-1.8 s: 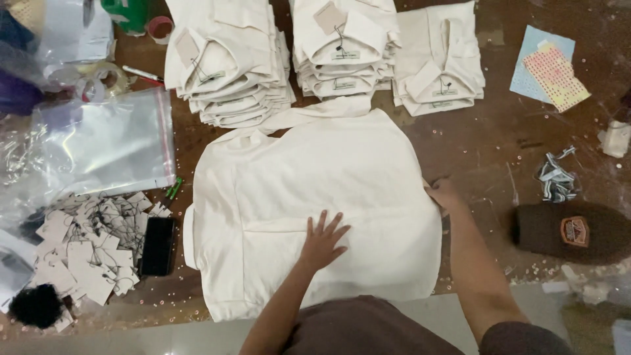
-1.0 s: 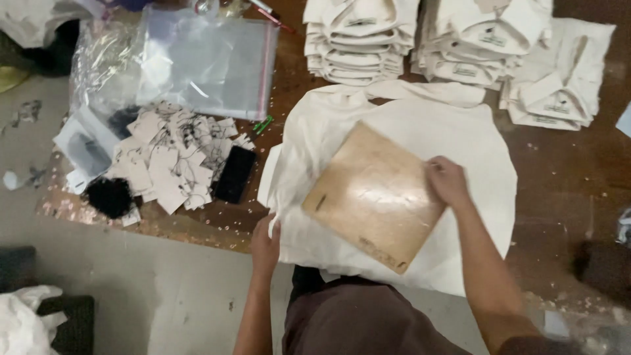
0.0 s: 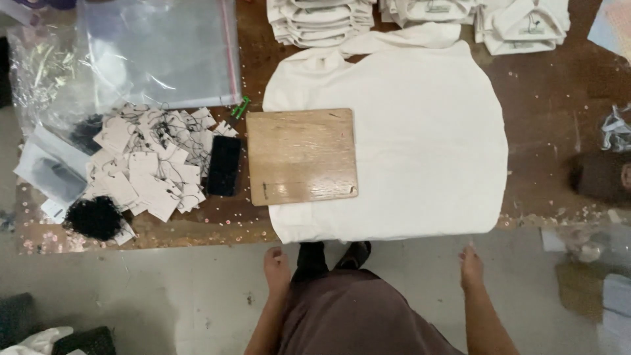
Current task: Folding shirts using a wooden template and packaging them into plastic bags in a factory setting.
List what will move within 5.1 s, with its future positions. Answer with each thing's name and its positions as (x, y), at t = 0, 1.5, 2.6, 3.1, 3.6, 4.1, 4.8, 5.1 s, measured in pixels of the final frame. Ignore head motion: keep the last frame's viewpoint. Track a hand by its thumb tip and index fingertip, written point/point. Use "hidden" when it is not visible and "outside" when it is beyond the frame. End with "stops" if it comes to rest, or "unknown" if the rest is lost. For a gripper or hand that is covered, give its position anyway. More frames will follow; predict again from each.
cream long-sleeved shirt: (385, 143) (382, 140) (380, 132) (386, 151) (386, 156) (386, 151) (388, 156) (388, 158)
left hand: (282, 256)/(276, 247) (296, 217)/(286, 223) (297, 80)/(289, 68) (303, 120)/(289, 121) (302, 162)/(298, 156) (299, 159)/(296, 159) (314, 167)/(307, 158) (309, 172)/(298, 159)
right hand: (473, 247)/(465, 254) (382, 211)/(396, 184) (457, 70)/(460, 55) (481, 110)/(481, 105) (421, 84)/(431, 75) (441, 72)/(449, 78) (324, 114)/(334, 95) (313, 109)/(316, 91)

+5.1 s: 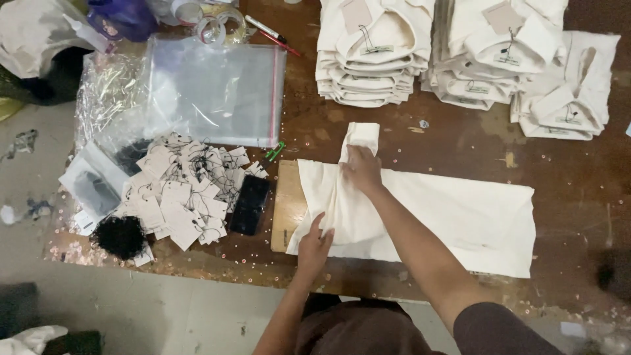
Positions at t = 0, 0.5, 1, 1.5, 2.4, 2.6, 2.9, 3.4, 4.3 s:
cream long-sleeved shirt: (409, 217) (419, 212) (415, 209) (401, 209) (349, 211) (333, 209) (326, 207) (329, 209) (337, 207)
left hand: (332, 228)/(322, 212) (332, 173)/(318, 157) (498, 257)/(493, 228) (494, 260)/(482, 246) (354, 248)/(353, 241) (301, 241)/(300, 240) (291, 247)/(277, 255) (354, 243)/(342, 231) (300, 266)/(300, 262)
right hand: (343, 162)/(348, 145) (445, 190)/(452, 175) (517, 199)/(522, 184) (491, 190)/(483, 190) (334, 201)/(329, 201) (292, 191)/(284, 189) (327, 169)/(332, 158) (332, 176)/(333, 161) (361, 228)/(355, 220)

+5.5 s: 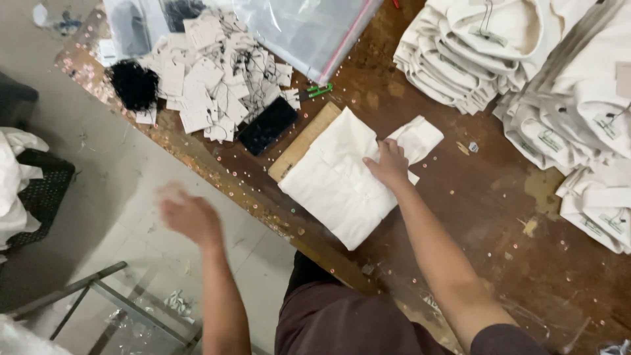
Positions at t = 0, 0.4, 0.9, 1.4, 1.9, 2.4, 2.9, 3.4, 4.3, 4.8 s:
cream long-sleeved shirt: (343, 177) (341, 185) (352, 202) (365, 186) (369, 189) (341, 171) (333, 151) (334, 154) (337, 166) (349, 176)
wooden folding board: (304, 142) (305, 141) (400, 243) (407, 211) (497, 255) (506, 253) stops
paper hang tag with string: hidden hidden hidden hidden hidden hidden hidden hidden (394, 252) (364, 231)
left hand: (193, 200)/(169, 191) (289, 194)/(278, 195) (318, 251)/(319, 240) (345, 235)/(337, 231) (349, 232)/(344, 233) (299, 195)/(290, 189) (244, 87)/(235, 59) (302, 112)/(309, 96) (335, 215)/(336, 205) (347, 229)/(346, 225)
right hand: (365, 156)/(378, 142) (369, 168)/(380, 152) (393, 206)/(381, 198) (390, 239)/(391, 235) (506, 290)/(525, 293) (328, 171)/(334, 151) (313, 153)/(322, 135) (325, 160)/(336, 140) (428, 230)/(424, 245) (362, 240)/(362, 234)

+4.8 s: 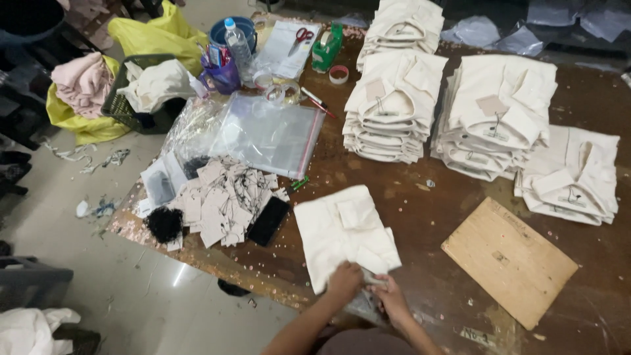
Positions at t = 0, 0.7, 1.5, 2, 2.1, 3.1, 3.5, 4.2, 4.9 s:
paper hang tag with string: (373, 279) hidden hidden hidden hidden hidden hidden (362, 306) (369, 293)
left hand: (359, 284)/(356, 281) (368, 279)/(366, 282) (362, 264)/(360, 260) (368, 284)/(370, 261) (367, 290)/(374, 267) (369, 283)/(373, 265) (370, 282)/(373, 263) (374, 284)/(376, 276) (337, 288)/(338, 279)
right hand: (374, 287)/(372, 283) (368, 293)/(366, 284) (368, 300)/(369, 293) (373, 295)/(377, 296) (373, 289)/(375, 291) (371, 284)/(368, 284) (372, 283)/(368, 282) (367, 299)/(375, 294) (381, 291)/(383, 294)

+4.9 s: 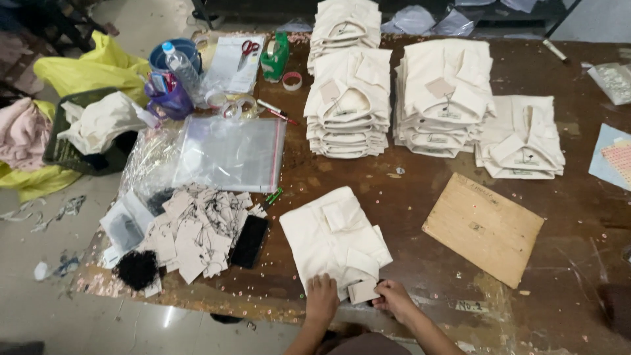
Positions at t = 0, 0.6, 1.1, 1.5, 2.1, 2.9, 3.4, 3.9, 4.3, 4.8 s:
cream long-sleeved shirt: (332, 243) (334, 243) (329, 206) (340, 240) (368, 253) (446, 97) stops
paper hang tag with string: (363, 291) (352, 279) hidden hidden hidden hidden hidden hidden hidden hidden
left hand: (331, 293)/(330, 285) (341, 305)/(338, 290) (318, 261)/(324, 243) (326, 275)/(317, 264) (366, 250)/(353, 236) (416, 167)/(409, 155) (404, 302)/(409, 280) outside outside outside
right hand: (374, 286)/(376, 289) (360, 275)/(356, 279) (362, 252)/(361, 229) (377, 261)/(384, 253) (404, 230)/(404, 228) (493, 154)/(499, 140) (408, 310)/(412, 294) outside outside outside

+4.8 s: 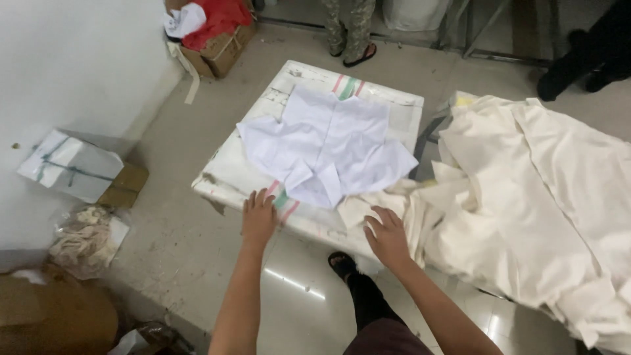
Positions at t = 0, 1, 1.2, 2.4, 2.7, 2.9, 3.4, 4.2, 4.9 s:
white short-sleeved shirt: (327, 144) (215, 300) outside outside outside outside outside outside outside
left hand: (273, 212)/(273, 201) outside outside outside outside outside outside outside outside
right hand: (366, 230)/(366, 221) (288, 315)/(283, 312) (261, 350)/(256, 350) outside outside outside outside outside outside

